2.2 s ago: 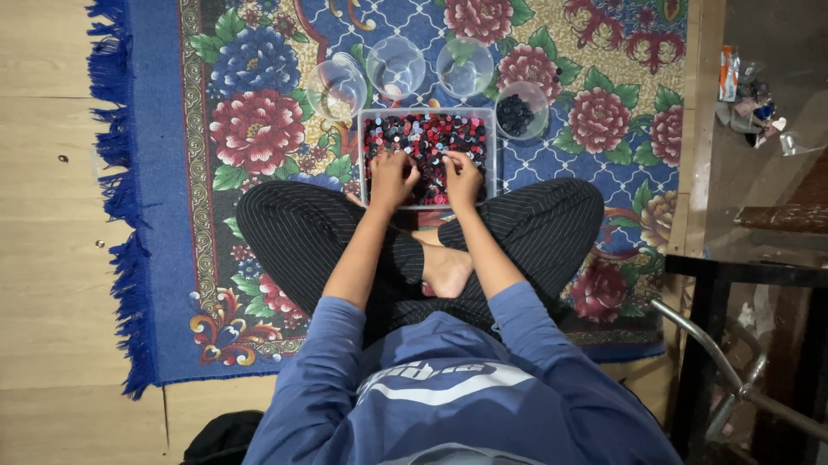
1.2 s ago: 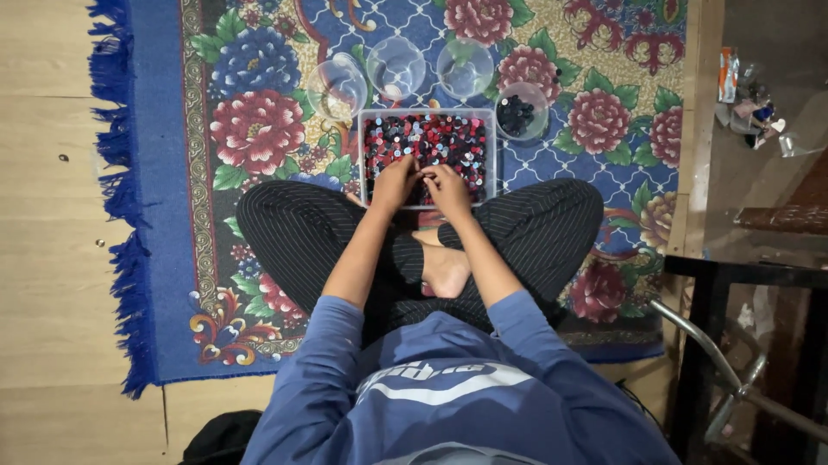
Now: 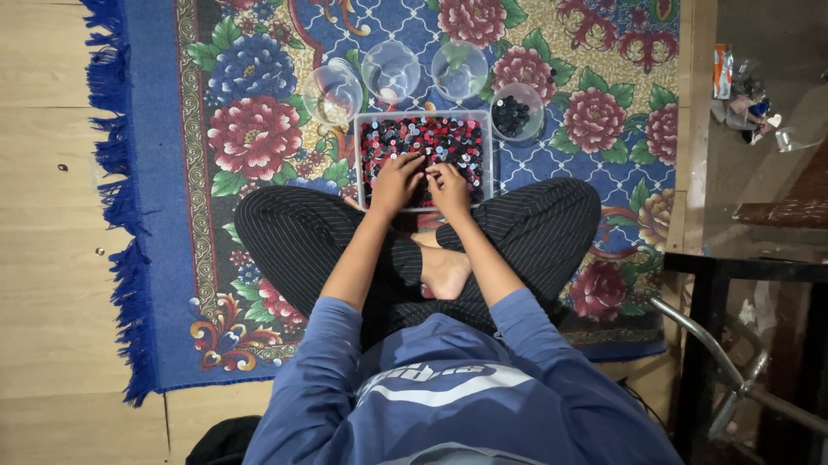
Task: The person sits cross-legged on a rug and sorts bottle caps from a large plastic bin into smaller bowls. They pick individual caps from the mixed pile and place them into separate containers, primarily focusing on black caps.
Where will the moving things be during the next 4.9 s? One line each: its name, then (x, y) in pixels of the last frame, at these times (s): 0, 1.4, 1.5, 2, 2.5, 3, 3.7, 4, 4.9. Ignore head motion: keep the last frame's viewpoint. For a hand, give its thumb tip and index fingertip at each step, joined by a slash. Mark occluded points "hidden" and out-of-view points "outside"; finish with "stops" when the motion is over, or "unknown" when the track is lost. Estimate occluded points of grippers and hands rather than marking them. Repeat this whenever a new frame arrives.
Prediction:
left hand: (421, 174)/(426, 157) (416, 166)/(418, 161) (418, 168)/(420, 162) (418, 168)/(420, 162) (413, 166)/(411, 162) (417, 168)/(420, 166) (398, 160)/(399, 145) (408, 169)/(408, 151) (413, 170)/(403, 171)
right hand: (430, 175)/(427, 169) (417, 174)/(419, 164) (419, 173)/(420, 164) (420, 172)/(420, 166) (473, 143)/(473, 140) (414, 167)/(417, 160) (430, 169)/(427, 162) (430, 170)/(426, 162) (460, 153)/(462, 141)

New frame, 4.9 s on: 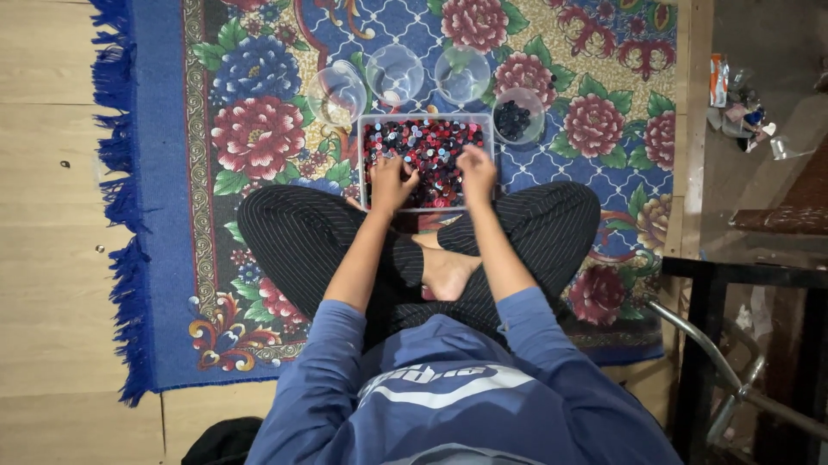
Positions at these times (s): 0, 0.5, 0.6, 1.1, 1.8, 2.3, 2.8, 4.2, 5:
left hand: (415, 173)/(406, 174) (419, 178)/(415, 172) (420, 179)/(416, 175) (426, 190)/(426, 167) (423, 188)/(429, 167) (413, 163)/(411, 156) (417, 171)/(414, 162) (421, 175)/(422, 165) (424, 175)/(426, 164)
right hand: (462, 158)/(465, 145) (447, 156)/(448, 148) (419, 178)/(419, 169) (435, 170)/(435, 166) (438, 172)/(438, 168) (438, 171)/(438, 168) (462, 157)/(462, 153) (426, 173)/(426, 167) (427, 172)/(427, 166)

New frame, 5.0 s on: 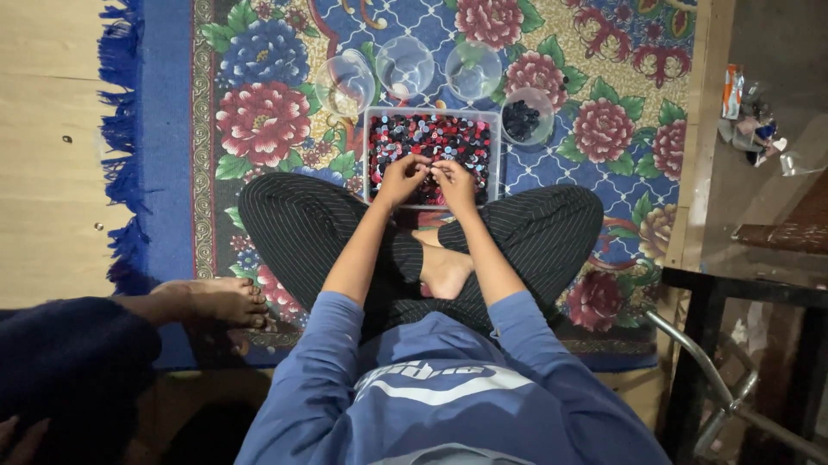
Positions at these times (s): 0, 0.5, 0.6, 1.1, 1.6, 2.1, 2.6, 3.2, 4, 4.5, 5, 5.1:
clear plastic bin of mixed caps: (431, 158) (431, 158) (431, 158) (431, 158) (431, 158) (431, 158) (431, 158) (431, 158) (431, 158) (421, 155) (464, 158) (469, 159)
left hand: (430, 171)/(434, 160) (426, 172)/(426, 163) (428, 173)/(427, 165) (432, 178)/(432, 169) (430, 172)/(429, 164) (431, 169)/(438, 162) (433, 185)/(429, 166) (429, 177)/(429, 170) (438, 177)/(437, 165) (447, 170)/(451, 165) (483, 196)/(479, 183) (491, 200)/(485, 188)
right hand: (434, 168)/(434, 162) (457, 158)/(456, 150) (480, 145)/(483, 134) (432, 173)/(437, 168) (468, 160)/(464, 155) (444, 160)/(447, 153) (469, 152)/(467, 148) (444, 177)/(454, 151) (446, 176)/(450, 161) (461, 169)/(480, 150) (511, 162)/(520, 151) (516, 163)/(524, 153)

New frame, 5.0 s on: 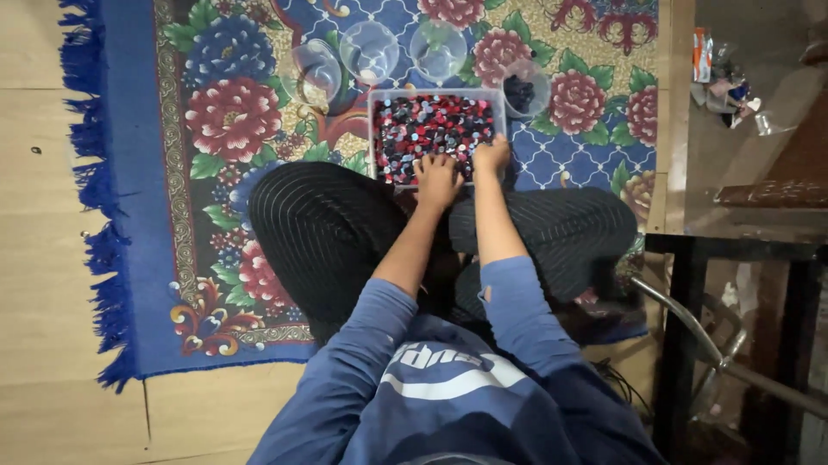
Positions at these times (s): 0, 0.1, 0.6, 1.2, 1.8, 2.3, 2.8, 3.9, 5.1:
clear plastic bin of mixed caps: (437, 138) (442, 139) (450, 139) (425, 110) stops
left hand: (459, 176)/(454, 163) (467, 179)/(461, 167) (459, 177)/(461, 171) (441, 156)/(441, 144) (440, 143)/(429, 140) (426, 132)/(418, 133) (424, 133)/(424, 128) (443, 127)/(441, 127) (458, 119)/(453, 112)
right hand: (489, 142)/(497, 131) (493, 143)/(500, 133) (483, 139)/(499, 131) (466, 140)/(470, 130) (444, 144)/(443, 137) (433, 135)/(434, 132) (426, 135)/(428, 130) (448, 134)/(448, 128) (466, 126)/(468, 122)

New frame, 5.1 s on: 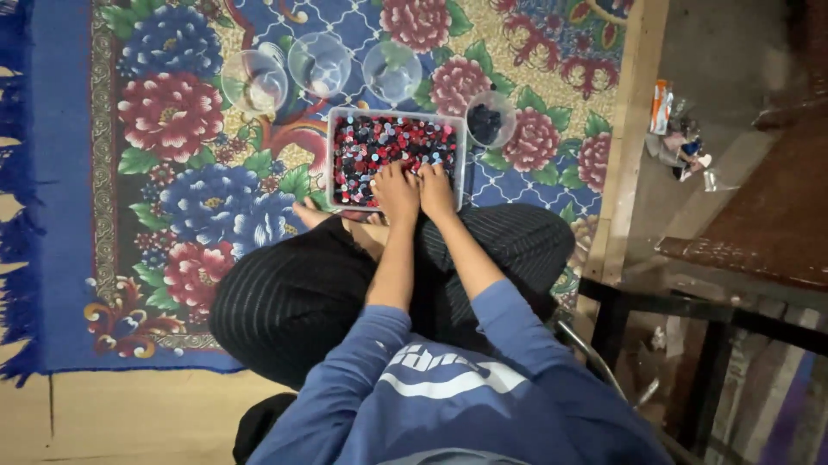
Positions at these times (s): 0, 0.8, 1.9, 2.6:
clear plastic bin of mixed caps: (396, 161) (396, 161) (396, 161) (388, 189)
left hand: (408, 174)/(403, 168) (407, 189)/(404, 183) (406, 194)/(403, 193) (346, 204)/(344, 199)
right hand: (420, 179)/(421, 176) (413, 178)/(414, 175) (465, 144)/(466, 142) (448, 186)/(454, 166)

